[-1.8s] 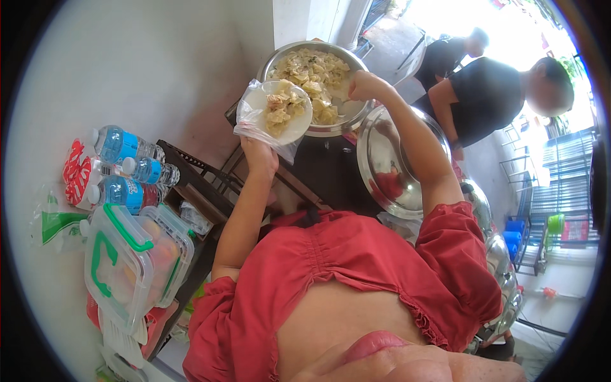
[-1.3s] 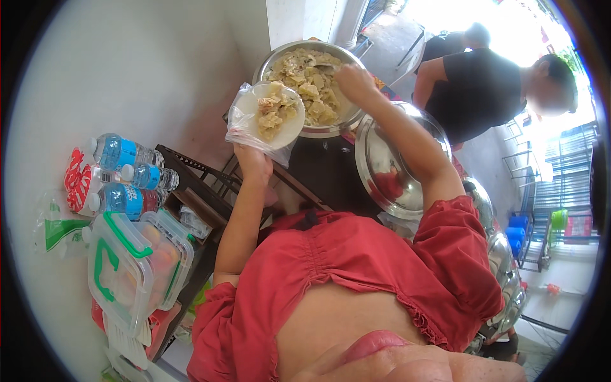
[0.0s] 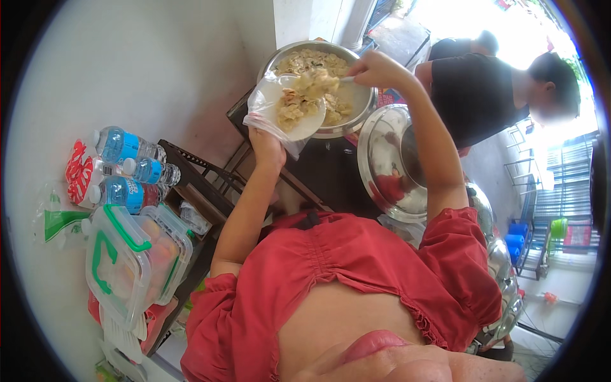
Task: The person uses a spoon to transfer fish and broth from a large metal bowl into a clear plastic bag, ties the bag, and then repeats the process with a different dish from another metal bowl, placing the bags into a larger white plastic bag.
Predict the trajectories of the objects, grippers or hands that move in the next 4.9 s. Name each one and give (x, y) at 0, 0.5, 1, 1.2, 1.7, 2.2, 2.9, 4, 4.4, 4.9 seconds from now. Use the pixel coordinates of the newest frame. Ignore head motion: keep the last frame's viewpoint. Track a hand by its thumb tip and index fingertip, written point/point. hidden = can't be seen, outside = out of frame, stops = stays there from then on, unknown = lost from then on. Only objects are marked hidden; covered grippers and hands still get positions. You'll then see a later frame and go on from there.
metal serving spoon: (334, 80) (306, 74) (350, 98) (359, 90) (314, 81) (366, 96) (310, 92) (343, 115) (352, 121) (352, 121)
small white shallow bowl: (291, 108) (295, 109) (280, 112) (281, 112) (296, 105) (283, 108) (288, 113) (326, 164) (324, 209) (333, 201)
clear plastic bag of fish: (287, 109) (290, 108) (275, 111) (276, 110) (292, 105) (282, 107) (287, 111) (327, 147) (332, 197) (331, 185)
left hand: (255, 112)/(263, 104) (261, 110)/(267, 104) (244, 117)/(249, 110) (245, 117)/(249, 110) (261, 108)/(267, 102) (249, 112)/(255, 106) (257, 113)/(264, 105) (290, 149)/(297, 136) (299, 188)/(302, 169) (315, 182)/(316, 178)
right hand: (358, 78)/(348, 75) (347, 76)/(337, 73) (364, 96)/(362, 95) (372, 90)/(367, 88) (346, 80)/(335, 78) (375, 95)/(374, 93) (348, 100)/(342, 90) (373, 165)/(372, 161) (376, 191)/(371, 186) (348, 194)/(354, 188)

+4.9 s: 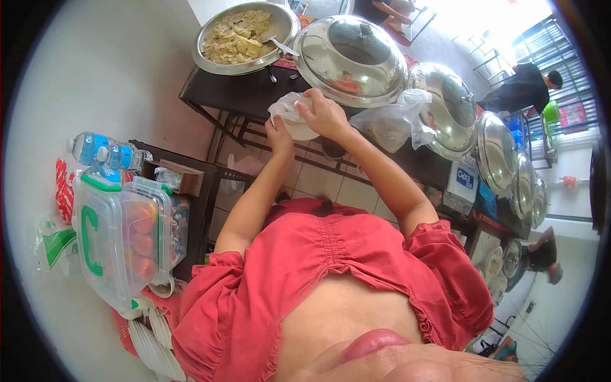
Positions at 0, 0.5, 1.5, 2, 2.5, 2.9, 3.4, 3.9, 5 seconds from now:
small white shallow bowl: (300, 122) (316, 106) stops
clear plastic bag of fish: (291, 109) (310, 99) (336, 96) (405, 148) (371, 118) (389, 125) (401, 175) (438, 191) hidden
left hand: (277, 115)/(279, 114) (299, 108)/(289, 100) (329, 114)/(332, 103) (391, 157)/(393, 158) (378, 124)/(377, 118) (389, 142)/(391, 124) (406, 179)/(405, 172) (442, 195)/(448, 183) (399, 87)/(402, 90)
right hand: (306, 104)/(311, 99) (330, 93)/(323, 91) (355, 81)/(351, 71) (420, 141)/(415, 146) (376, 142)/(384, 148) (388, 128)/(393, 119) (402, 171)/(403, 169) (422, 183)/(419, 183) (403, 108)/(402, 109)

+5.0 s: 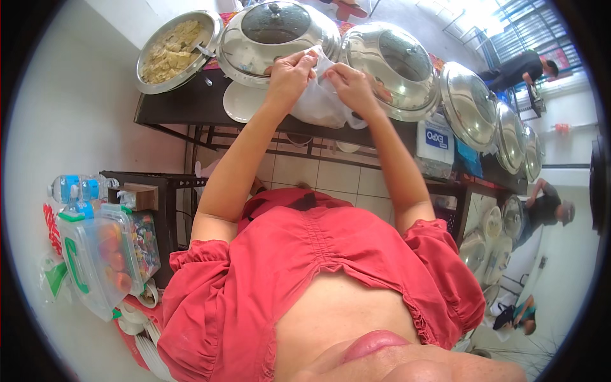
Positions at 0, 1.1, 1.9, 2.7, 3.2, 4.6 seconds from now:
white plastic carrier bag: (322, 97) (452, 151) (515, 73) (471, 61) (484, 79) (484, 79)
left hand: (314, 54)/(322, 56) (445, 107)/(447, 108) (540, 26)/(536, 26) (457, 65)/(451, 66) (469, 85)/(465, 82) (460, 169)/(464, 149)
right hand: (331, 76)/(332, 77) (477, 161)/(471, 158) (461, 160)/(460, 162) (468, 166)/(469, 167) (468, 156)/(469, 156) (470, 166)/(469, 165)

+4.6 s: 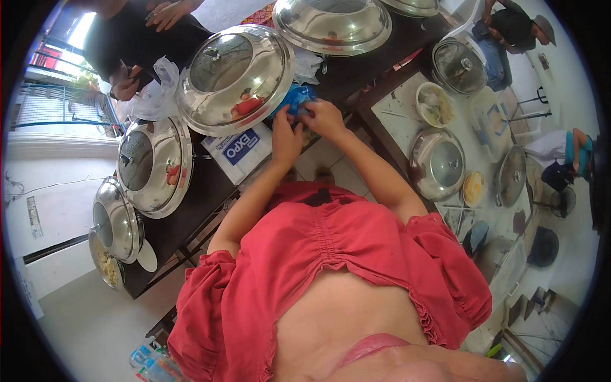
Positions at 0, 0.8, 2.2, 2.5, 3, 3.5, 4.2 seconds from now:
blue pack of plastic bags: (295, 99) (289, 103) (260, 159) hidden hidden hidden hidden
clear plastic soup bag: hidden (309, 102) (431, 165) (167, 288) (110, 261) (108, 253) (122, 310)
domed stainless steel lid: (438, 164) (438, 164) (381, 128) (128, 270) (113, 280) (114, 269) (110, 313)
left hand: (302, 127)/(285, 105) (291, 118)/(278, 102) (250, 225)/(231, 211) (221, 294)/(208, 289) (229, 328)/(224, 330) (207, 322)/(204, 323) (214, 338)/(214, 345)
right hand: (306, 114)/(306, 112) (325, 122)/(330, 118) (435, 137)/(436, 131) (115, 271)/(112, 268) (99, 283)/(97, 278) (97, 268)/(95, 264) (127, 319)/(124, 316)

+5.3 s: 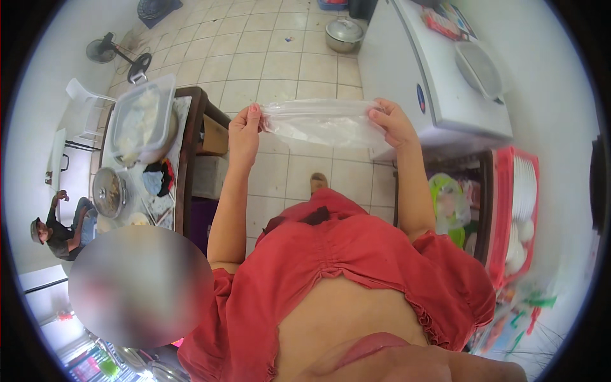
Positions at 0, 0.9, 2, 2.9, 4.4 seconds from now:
clear plastic soup bag: (320, 124) outside (317, 15) (310, 19) (326, 21)
aluminum pot lid: (345, 31) (345, 31) (345, 31) (348, 31) (355, 18)
left hand: (263, 112)/(267, 111) outside (303, 16)/(302, 17) (304, 15)/(305, 18) (317, 15)/(321, 18)
right hand: (368, 113)/(364, 111) outside (320, 7)/(317, 8) (352, 27)/(353, 27) (352, 42)/(353, 44)

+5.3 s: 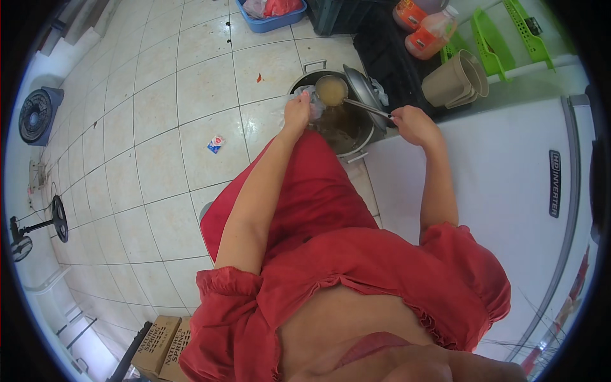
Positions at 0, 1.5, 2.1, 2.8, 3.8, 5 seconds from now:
clear plastic soup bag: (305, 107) (318, 105) (305, 92) (288, 88) (249, 100) hidden
aluminum pot lid: (366, 96) (366, 96) (366, 96) (365, 97) (334, 109) hidden
metal ladle: (344, 96) (347, 100) (345, 93) (361, 139) hidden hidden
left hand: (305, 91)/(311, 102) (313, 83)/(321, 86) (290, 70)/(299, 67) (257, 69)/(269, 61) (218, 88)/(236, 80) unknown
right hand: (395, 121)/(395, 119) (402, 126)/(399, 124) (396, 136)/(396, 133) (376, 88)/(381, 91) (338, 108)/(338, 98) unknown

